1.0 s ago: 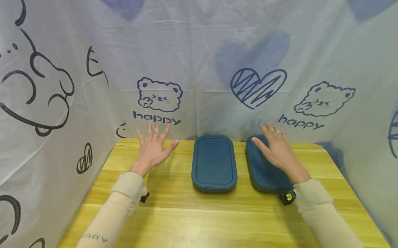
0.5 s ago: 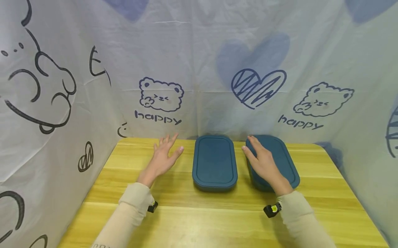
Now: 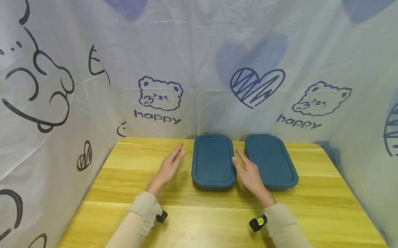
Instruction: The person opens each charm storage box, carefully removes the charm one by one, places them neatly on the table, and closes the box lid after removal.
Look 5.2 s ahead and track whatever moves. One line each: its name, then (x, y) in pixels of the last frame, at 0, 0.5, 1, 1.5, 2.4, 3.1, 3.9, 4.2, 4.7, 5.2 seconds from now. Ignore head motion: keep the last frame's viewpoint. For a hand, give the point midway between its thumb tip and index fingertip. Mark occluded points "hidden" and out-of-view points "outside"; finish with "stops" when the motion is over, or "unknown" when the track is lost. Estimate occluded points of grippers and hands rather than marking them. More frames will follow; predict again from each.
blue box lid: (214, 161) (214, 161) (213, 159) (213, 159) (214, 159) (214, 159) (213, 158) (213, 157) (213, 156) (211, 153)
left hand: (183, 145) (189, 153) (193, 159) (194, 160) (194, 159) (194, 158) (193, 159) (193, 158) (192, 156) (189, 155)
right hand: (232, 151) (231, 156) stops

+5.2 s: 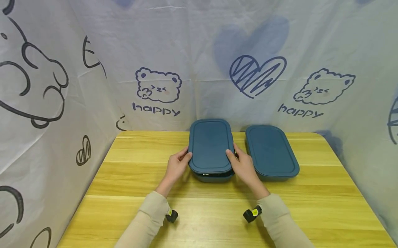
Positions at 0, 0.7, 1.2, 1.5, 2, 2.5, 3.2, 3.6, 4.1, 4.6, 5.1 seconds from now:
blue box lid: (211, 145) (204, 145) (196, 146) (189, 146) (179, 146) (172, 144) (163, 148) (166, 150) (167, 152) (169, 153) (173, 157)
left hand: (190, 148) (182, 146) (175, 147) (169, 148) (160, 146) (152, 143) (148, 145) (152, 145) (157, 146) (161, 144) (166, 146)
right hand: (227, 144) (221, 143) (214, 144) (208, 144) (199, 145) (192, 144) (175, 143) (167, 140) (163, 136) (162, 132) (165, 134)

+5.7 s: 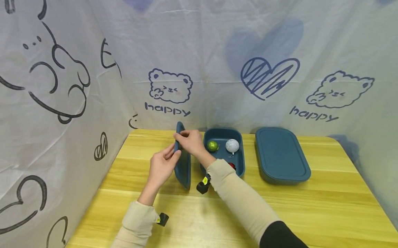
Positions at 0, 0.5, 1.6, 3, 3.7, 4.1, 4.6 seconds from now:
blue box lid: (182, 156) (186, 157) (189, 158) (166, 167) (164, 171) stops
left hand: (179, 145) (180, 146) (173, 162) (148, 166) (146, 167) (146, 167) (153, 172)
right hand: (177, 133) (184, 134) (203, 143) (184, 163) (184, 167) (183, 163) (175, 168)

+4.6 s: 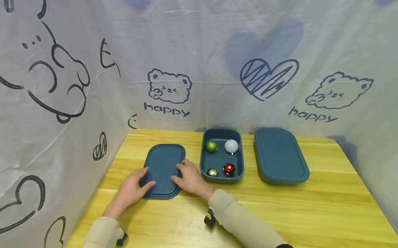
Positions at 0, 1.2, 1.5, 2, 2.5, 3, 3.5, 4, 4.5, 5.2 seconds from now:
blue box lid: (163, 170) (151, 161) (147, 159) (145, 156) stops
left hand: (152, 172) (150, 173) (147, 170) (143, 166) (143, 165) (145, 159) (166, 148) (195, 147) (220, 149) (241, 151)
right hand: (174, 168) (158, 173) (155, 170) (152, 166) (154, 166) (161, 160) (181, 150) (213, 146) (238, 145) (261, 146)

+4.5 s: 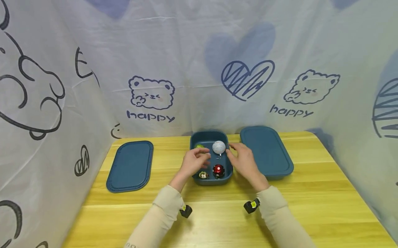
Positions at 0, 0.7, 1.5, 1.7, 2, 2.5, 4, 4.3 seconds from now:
left hand: (208, 151) (228, 151) (239, 154) (241, 155) (243, 157) stops
right hand: (225, 146) (247, 144) (275, 146) (278, 147) (280, 149) (280, 151) stops

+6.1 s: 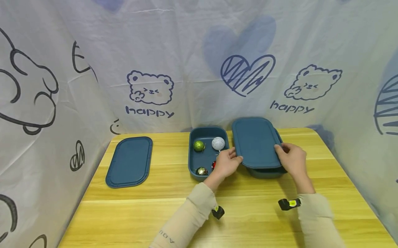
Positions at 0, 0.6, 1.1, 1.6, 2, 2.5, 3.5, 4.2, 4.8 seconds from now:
blue box lid: (257, 143) (238, 140) (225, 140) (209, 140) (196, 141) (185, 142) (162, 143) (166, 149) (167, 151)
left hand: (235, 150) (218, 148) (205, 148) (189, 148) (177, 148) (165, 150) (143, 148) (156, 151) (163, 153)
right hand: (273, 143) (255, 141) (241, 141) (225, 142) (212, 144) (201, 145) (181, 148) (159, 139) (161, 136)

